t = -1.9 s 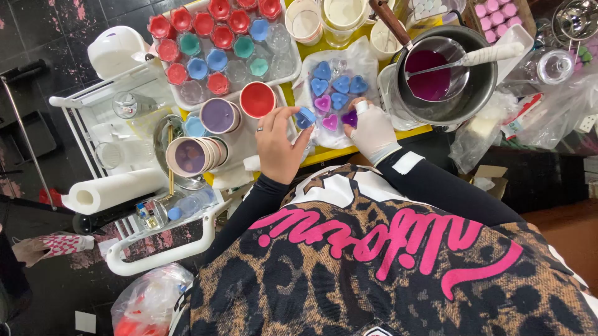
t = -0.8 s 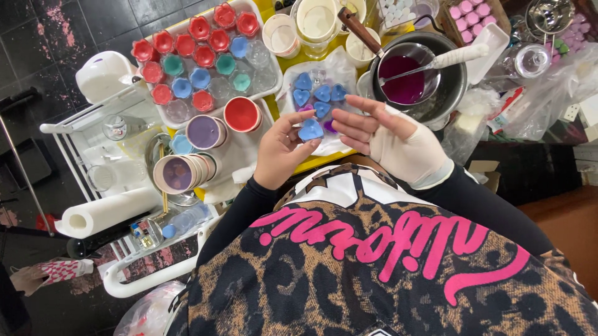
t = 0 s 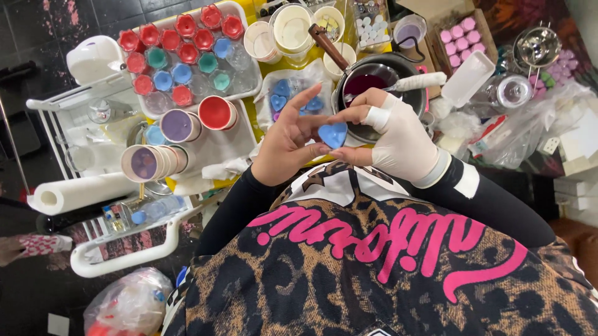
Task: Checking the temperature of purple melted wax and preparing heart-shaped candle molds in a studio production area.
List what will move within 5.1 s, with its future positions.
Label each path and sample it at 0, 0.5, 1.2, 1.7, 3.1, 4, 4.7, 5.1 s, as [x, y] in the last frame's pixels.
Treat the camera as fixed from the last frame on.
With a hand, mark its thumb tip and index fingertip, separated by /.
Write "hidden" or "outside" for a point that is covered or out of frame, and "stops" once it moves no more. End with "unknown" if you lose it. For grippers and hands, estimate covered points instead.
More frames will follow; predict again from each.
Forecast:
blue heart-shaped mold: [333, 134] [341, 126] [319, 116] [299, 113] [309, 119] [310, 116] [316, 97] [347, 93]
long metal spoon with white wrapped handle: [396, 87] [396, 87] [396, 87] [396, 87] [379, 84] [389, 74] [408, 67] [440, 61]
left hand: [328, 148]/[316, 87] [331, 137]/[322, 104] [327, 130]/[315, 97] [305, 126]/[298, 93] [312, 139]/[303, 105] [315, 131]/[302, 104] [322, 114]/[307, 91] [351, 111]/[339, 87]
right hand: [336, 156]/[334, 122] [348, 147]/[342, 112] [327, 139]/[330, 87] [441, 75]/[460, 55] [402, 91]/[413, 70] [410, 58]/[413, 57] [440, 51]/[442, 49] [482, 40]/[486, 40]

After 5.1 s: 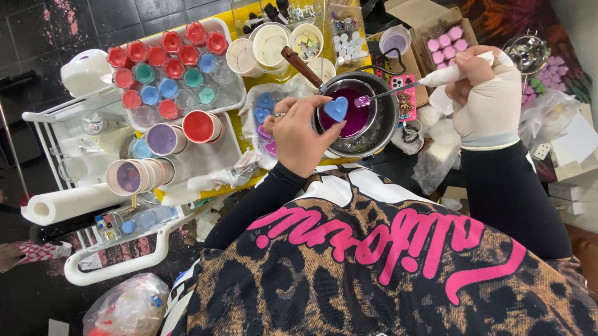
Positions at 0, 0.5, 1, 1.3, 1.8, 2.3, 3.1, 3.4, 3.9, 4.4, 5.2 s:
blue heart-shaped mold: [336, 108] [349, 114] [350, 115] [348, 116] [338, 114] [323, 118] [339, 116] [341, 118] [338, 117] [323, 118] [332, 117]
long metal spoon with white wrapped handle: [422, 81] [423, 86] [422, 96] [417, 103] [420, 92] [379, 99] [410, 90] [407, 96] [416, 100] [379, 100] [412, 91]
left hand: [341, 125]/[328, 103] [353, 129]/[339, 105] [353, 132]/[340, 110] [352, 131]/[339, 109] [345, 129]/[329, 108] [334, 134]/[316, 114] [343, 132]/[330, 110] [346, 133]/[332, 112] [342, 133]/[330, 114] [331, 132]/[315, 114] [336, 133]/[323, 112]
right hand: [465, 57]/[469, 57] [463, 60]/[468, 59] [454, 78]/[460, 77] [442, 92]/[453, 94] [454, 78]/[457, 82] [405, 80]/[403, 78] [448, 69]/[453, 69] [438, 80]/[443, 78] [453, 89]/[456, 93] [398, 86]/[402, 83] [452, 72]/[457, 70]

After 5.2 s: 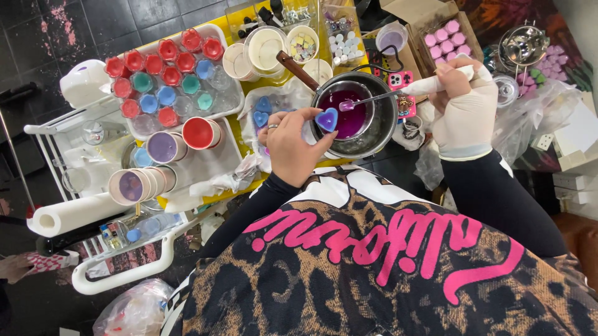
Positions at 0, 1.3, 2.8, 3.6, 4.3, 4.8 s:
blue heart-shaped mold: [327, 119] [341, 121] [336, 123] [328, 126] [335, 118] [334, 118]
long metal spoon with white wrapped handle: [406, 91] [419, 96] [388, 100] [387, 96] [404, 102] [404, 112]
left hand: [332, 135]/[318, 114] [345, 136]/[333, 114] [342, 139]/[329, 118] [334, 143]/[320, 120] [340, 133]/[327, 112] [337, 132]/[325, 111]
right hand: [446, 70]/[451, 68] [449, 85]/[456, 84] [407, 90]/[408, 88] [419, 80]/[422, 79] [439, 86]/[442, 85] [432, 110]/[439, 112]

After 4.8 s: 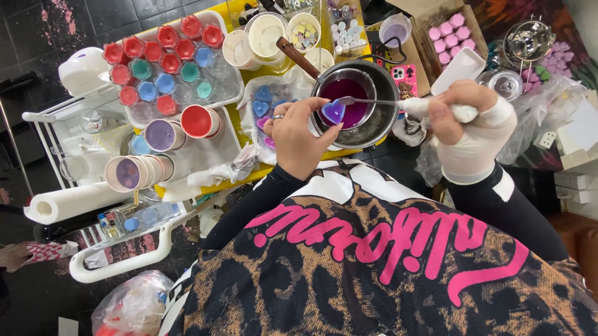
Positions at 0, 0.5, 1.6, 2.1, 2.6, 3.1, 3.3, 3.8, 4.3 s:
long metal spoon with white wrapped handle: [406, 105] [410, 87] [386, 91] [412, 85] [406, 95] [406, 104] [431, 83] [398, 90] [389, 92]
right hand: [434, 103]/[441, 105] [438, 78]/[445, 77] [419, 75]/[422, 76] [455, 66]/[460, 71] [443, 81]/[444, 87] [439, 104]/[442, 114] [473, 75]/[477, 74] [420, 83]/[424, 86] [404, 88]/[408, 87]

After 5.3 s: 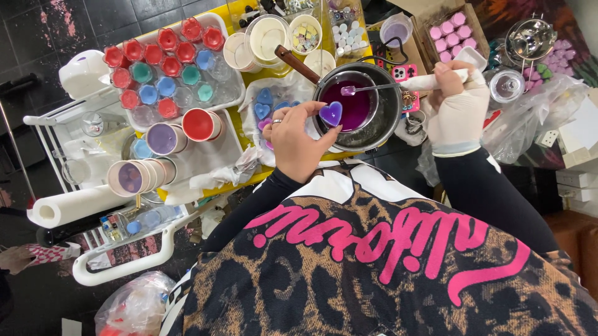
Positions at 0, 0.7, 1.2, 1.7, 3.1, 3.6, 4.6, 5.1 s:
long metal spoon with white wrapped handle: [405, 84] [402, 102] [421, 94] [386, 91] [398, 99] [408, 102] [386, 90] [405, 88]
right hand: [442, 69]/[446, 70] [438, 93]/[440, 98] [464, 85]/[463, 86] [407, 78]/[410, 77] [433, 87]/[436, 87] [449, 98]/[453, 99] [420, 75]/[423, 77] [446, 70]/[451, 72]

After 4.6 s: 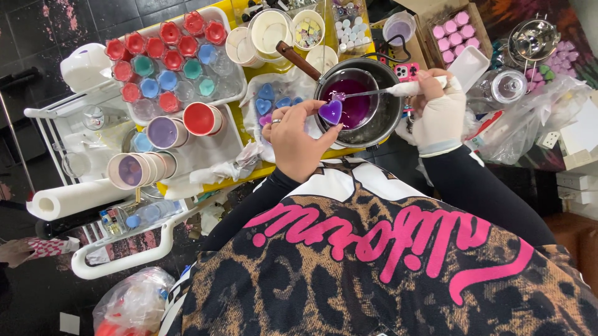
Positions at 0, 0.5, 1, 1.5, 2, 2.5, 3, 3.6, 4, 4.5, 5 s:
long metal spoon with white wrapped handle: [389, 90] [408, 88] [403, 101] [416, 95] [399, 87] [382, 95] [404, 80] [402, 89] [400, 102] [427, 83] [382, 100]
right hand: [423, 75]/[426, 77] [449, 70]/[455, 73] [438, 95]/[441, 100] [462, 89]/[462, 93] [422, 76]/[424, 81] [410, 79]/[411, 76] [444, 63]/[448, 64] [443, 72]/[446, 80] [432, 99]/[438, 104] [473, 71]/[474, 76] [404, 89]/[407, 85]

